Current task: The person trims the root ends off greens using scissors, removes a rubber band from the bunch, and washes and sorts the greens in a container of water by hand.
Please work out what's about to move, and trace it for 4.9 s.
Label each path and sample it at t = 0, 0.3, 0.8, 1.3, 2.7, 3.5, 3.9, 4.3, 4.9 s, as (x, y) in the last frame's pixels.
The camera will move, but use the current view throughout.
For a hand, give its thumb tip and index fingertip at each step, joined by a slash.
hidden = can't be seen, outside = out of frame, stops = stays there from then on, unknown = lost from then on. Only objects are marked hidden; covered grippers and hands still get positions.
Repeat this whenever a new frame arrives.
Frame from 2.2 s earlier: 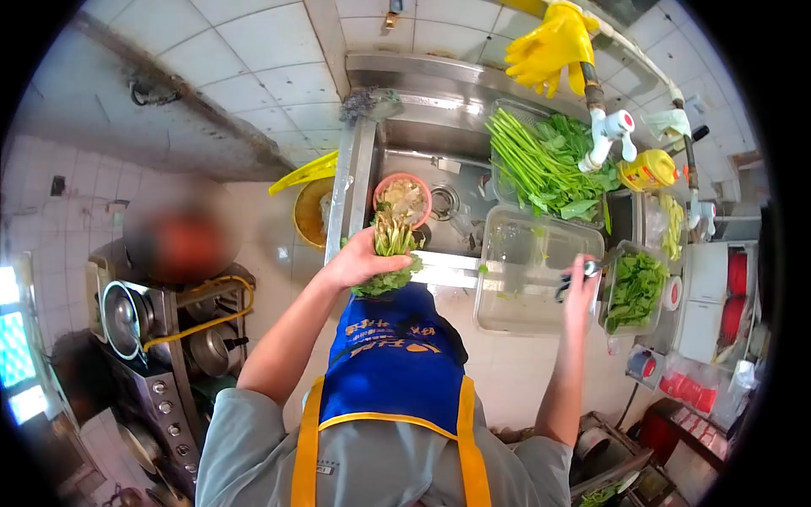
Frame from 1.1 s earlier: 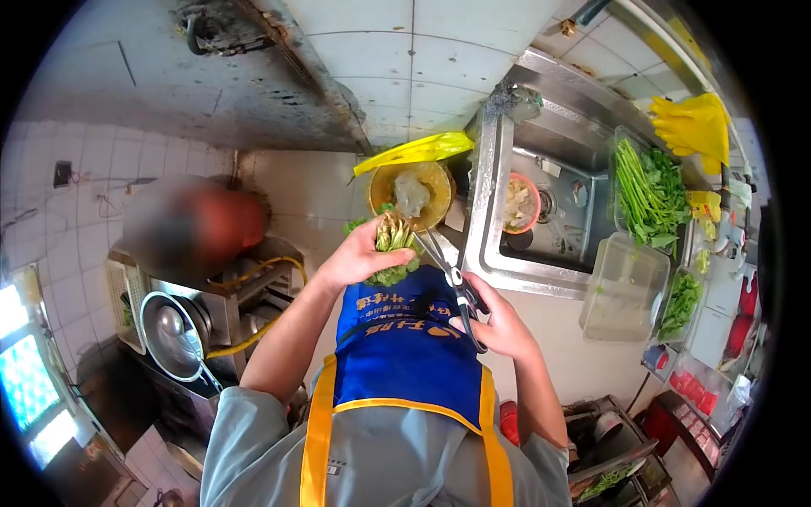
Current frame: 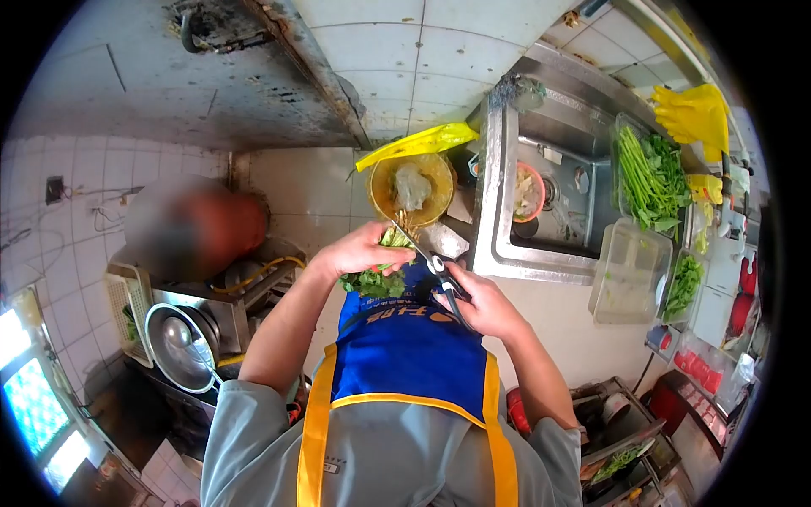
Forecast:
bunch of cilantro: (380, 269) (373, 272) (374, 275) (381, 275) (338, 226) (337, 231) (335, 229) (337, 236) (334, 237)
left hand: (412, 259)/(404, 256) (406, 261)/(397, 263) (409, 264)/(400, 265) (421, 271)/(410, 268) (413, 242)/(401, 216) (400, 254)/(406, 224) (395, 255)/(402, 228) (400, 250)/(399, 223) (394, 247)/(396, 214)
right hand: (442, 300)/(446, 264) (438, 304)/(440, 269) (441, 306)/(445, 277) (436, 295)/(443, 269) (464, 294)/(462, 254) (457, 293)/(464, 256) (463, 298)/(465, 264) (454, 301)/(461, 265) (463, 306)/(465, 273)

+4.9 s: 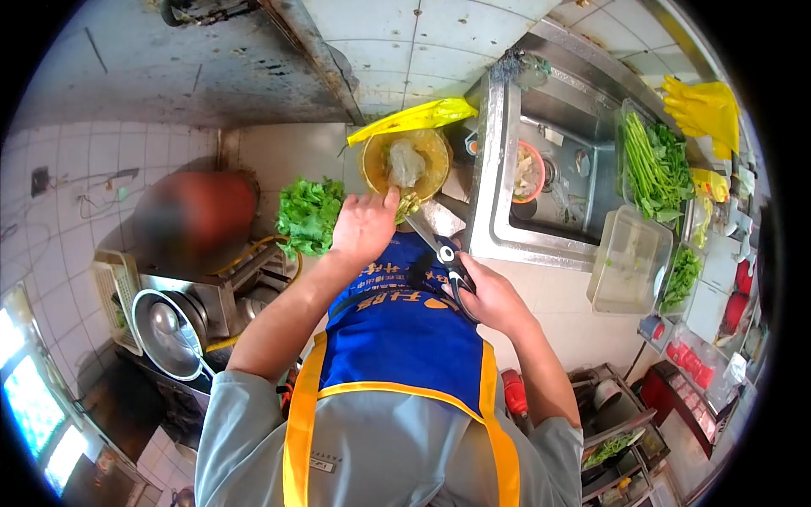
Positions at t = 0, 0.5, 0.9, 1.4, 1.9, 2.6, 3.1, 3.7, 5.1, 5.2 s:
bunch of cilantro: (322, 215) (330, 222) (328, 221) (330, 224) (321, 220) (322, 215) (325, 220) (425, 281) (466, 270) (476, 273)
black-handled kitchen scissors: (446, 255) (445, 256) (444, 257) (436, 261) (443, 247) (440, 241) (439, 239) (428, 223) (501, 222) (510, 228)
red rubber band: hidden hidden hidden hidden hidden hidden hidden (413, 237) (475, 234) (484, 241)
silver stove knob: hidden hidden hidden hidden hidden hidden hidden hidden (246, 431) (235, 412)
left hand: (387, 225)/(389, 191) (399, 233)/(397, 197) (401, 233)/(399, 198) (401, 229)/(391, 197) (392, 224)/(390, 189) (391, 225)/(398, 184) (395, 229)/(397, 191) (359, 286)/(346, 262) (233, 414)/(239, 421) (231, 410)/(231, 414)
right hand: (459, 290)/(462, 255) (461, 292)/(463, 256) (459, 292)/(462, 255) (437, 295)/(447, 266) (449, 282)/(454, 250) (453, 276)/(461, 243) (445, 272)/(456, 242) (434, 263)/(426, 233) (487, 275)/(480, 228) (497, 281)/(488, 229)

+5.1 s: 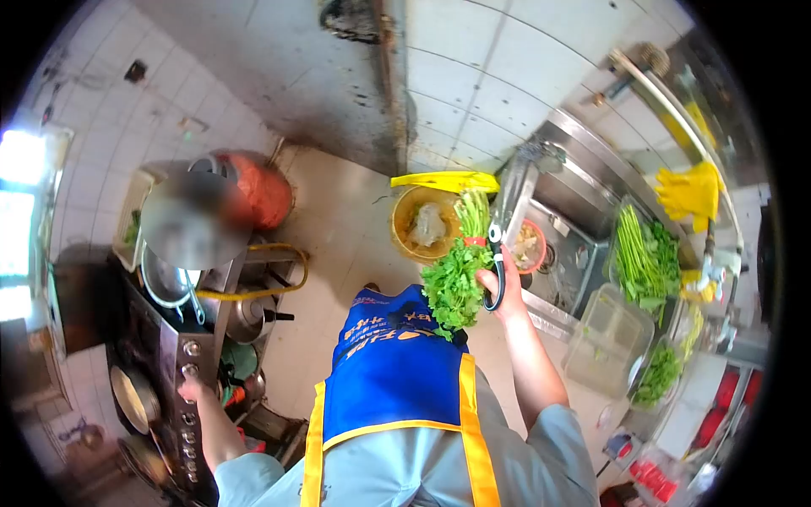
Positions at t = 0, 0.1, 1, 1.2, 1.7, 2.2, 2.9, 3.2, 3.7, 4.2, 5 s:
bunch of cilantro: (460, 269) (468, 271) (507, 297) (522, 299) (507, 265) (487, 176) (472, 168) (460, 170) (444, 170) (432, 156) (396, 145)
black-handled kitchen scissors: (495, 236) (501, 240) (530, 259) (541, 266) (531, 243) (515, 233) (494, 242) (491, 241) (475, 232) (473, 229) (464, 233)
red rubber band: (474, 241) (480, 246) (512, 275) (525, 279) (513, 251) hidden hidden hidden hidden hidden hidden
silver stove knob: (189, 393) (187, 371) (231, 409) (231, 409) hidden hidden hidden hidden hidden hidden hidden
left hand: (186, 369)/(187, 381) (185, 366)/(182, 371) (484, 253)/(490, 236) (502, 261)/(501, 250) (474, 174)/(458, 180) (480, 198)/(497, 180) (473, 187)/(476, 169) (465, 189)/(466, 174) (443, 192)/(450, 179) (443, 192)/(447, 175) (434, 191)/(442, 169)
right hand: (476, 273)/(478, 241) (483, 278)/(484, 241) (531, 304)/(515, 253) (540, 307)/(527, 260) (520, 278)/(519, 236) (493, 245)/(525, 216) (482, 269)/(505, 244) (479, 266)/(502, 245) (463, 253)/(481, 241) (455, 247)/(474, 240) (461, 264)/(481, 238)

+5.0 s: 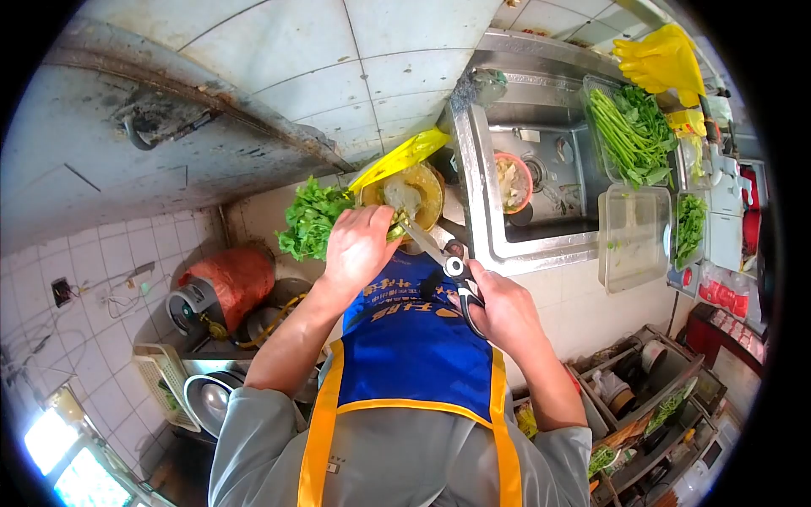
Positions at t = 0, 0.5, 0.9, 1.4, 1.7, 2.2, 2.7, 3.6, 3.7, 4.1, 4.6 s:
bunch of cilantro: (324, 221) (345, 209) (373, 210) (399, 259) (395, 261) (392, 257) (390, 258) (393, 255) (390, 252) (375, 236) (365, 234)
black-handled kitchen scissors: (454, 267) (464, 272) (458, 291) (460, 285) (455, 285) (443, 290) (442, 290) (440, 294) (439, 294) (434, 291) (432, 283)
left hand: (396, 239)/(390, 213) (394, 245)/(390, 218) (402, 255)/(398, 230) (394, 245)/(395, 223) (389, 237)/(394, 221) (384, 230)/(384, 221) (383, 237)/(383, 229) (382, 244)/(375, 235) (380, 244)/(373, 235) (386, 255)/(380, 239) (395, 274)/(398, 260)
right hand: (469, 304)/(474, 264) (458, 307)/(474, 272) (464, 321)/(473, 283) (467, 316)/(476, 278) (463, 318)/(472, 278) (461, 329)/(463, 284) (452, 324)/(460, 291) (453, 329)/(462, 293) (451, 329)/(461, 294) (444, 325)/(455, 291) (440, 315)/(454, 283)

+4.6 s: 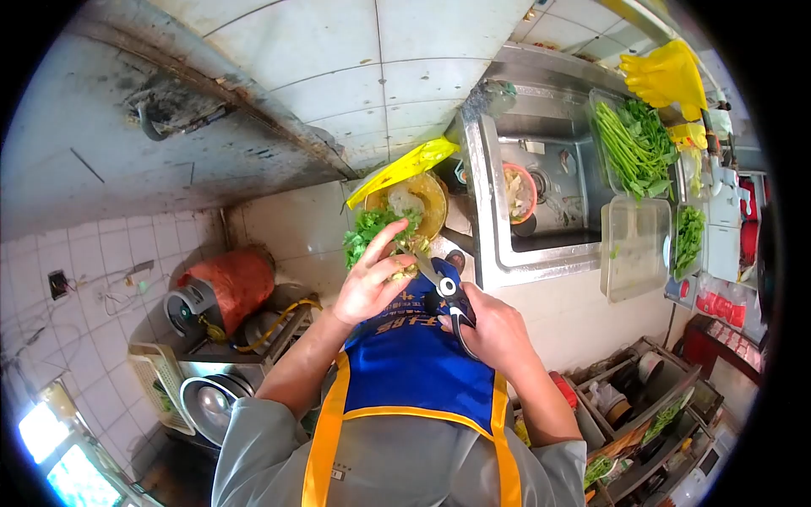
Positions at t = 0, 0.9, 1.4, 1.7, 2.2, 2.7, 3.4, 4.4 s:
bunch of cilantro: (379, 237) (371, 262) (376, 263) (400, 264) (448, 261) (528, 258) (530, 248) (532, 303)
black-handled kitchen scissors: (446, 288) (439, 295) (444, 296) (492, 277) (556, 201) (542, 191) (551, 203) (551, 203)
red rubber band: hidden hidden hidden hidden hidden (511, 263) (530, 253) (551, 268)
left hand: (408, 278)/(411, 264) (406, 288)/(415, 274) (408, 289)/(417, 277) (404, 271)/(409, 258) (434, 256)/(434, 237) (484, 229)/(477, 213) (527, 213)/(510, 184) (533, 266)/(529, 260)
right hand: (451, 320)/(465, 289) (442, 326)/(457, 304) (445, 330)/(459, 305) (486, 308)/(516, 279) (557, 217)/(571, 214) (547, 208)/(546, 211) (521, 273)/(517, 227) (551, 279)/(519, 246)

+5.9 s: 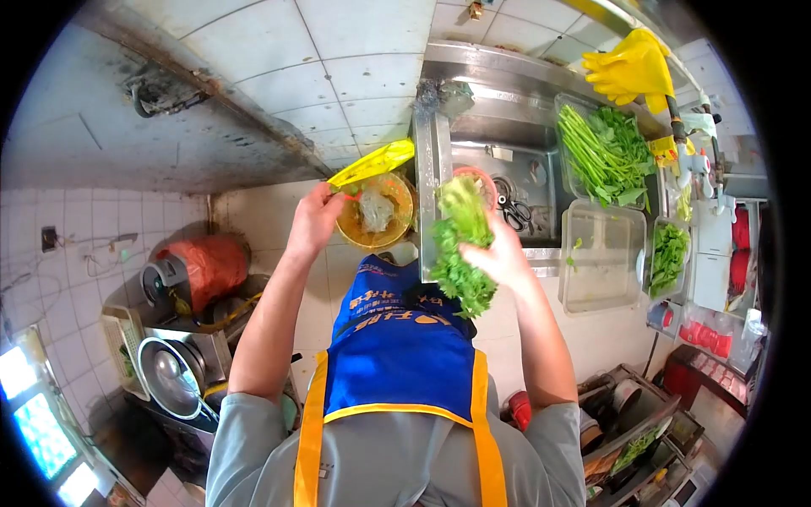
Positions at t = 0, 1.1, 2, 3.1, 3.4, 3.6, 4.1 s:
bunch of cilantro: (465, 247) (639, 283) (609, 264) (610, 271) (618, 271) (616, 269) (606, 266)
left hand: (343, 196)/(340, 203) (551, 232)/(544, 228) (607, 244)/(601, 237) (605, 253)/(594, 239) (620, 252)/(616, 249) (615, 249)/(608, 248) (602, 257)/(597, 238)
right hand: (463, 249)/(462, 210) (651, 263)/(644, 256) (625, 248)/(617, 242) (619, 249)/(621, 237) (619, 248)/(613, 243) (623, 241)/(619, 239) (611, 258)/(615, 239)

